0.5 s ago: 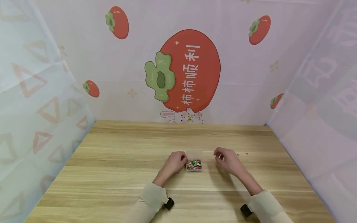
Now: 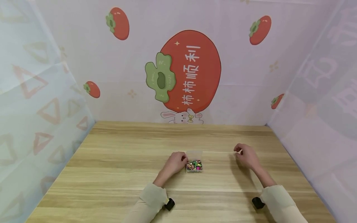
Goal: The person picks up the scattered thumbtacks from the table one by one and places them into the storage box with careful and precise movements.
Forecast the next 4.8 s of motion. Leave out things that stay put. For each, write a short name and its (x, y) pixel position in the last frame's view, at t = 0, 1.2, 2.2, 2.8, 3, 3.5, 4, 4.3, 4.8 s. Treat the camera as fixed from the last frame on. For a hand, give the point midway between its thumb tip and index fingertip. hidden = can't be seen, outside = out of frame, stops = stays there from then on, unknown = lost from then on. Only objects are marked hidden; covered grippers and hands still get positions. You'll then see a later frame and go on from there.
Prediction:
small shiny metal thumbtack: hidden (237, 155) (197, 162) hidden hidden hidden hidden hidden hidden
small reddish thumbtack: (248, 154) (248, 154) (248, 154) (248, 154) (248, 154) (247, 154) (247, 153) (247, 153) (234, 153)
right hand: (234, 153) (235, 158) (195, 165) (209, 160) (224, 157) (244, 153) (246, 156) (246, 156) (234, 155)

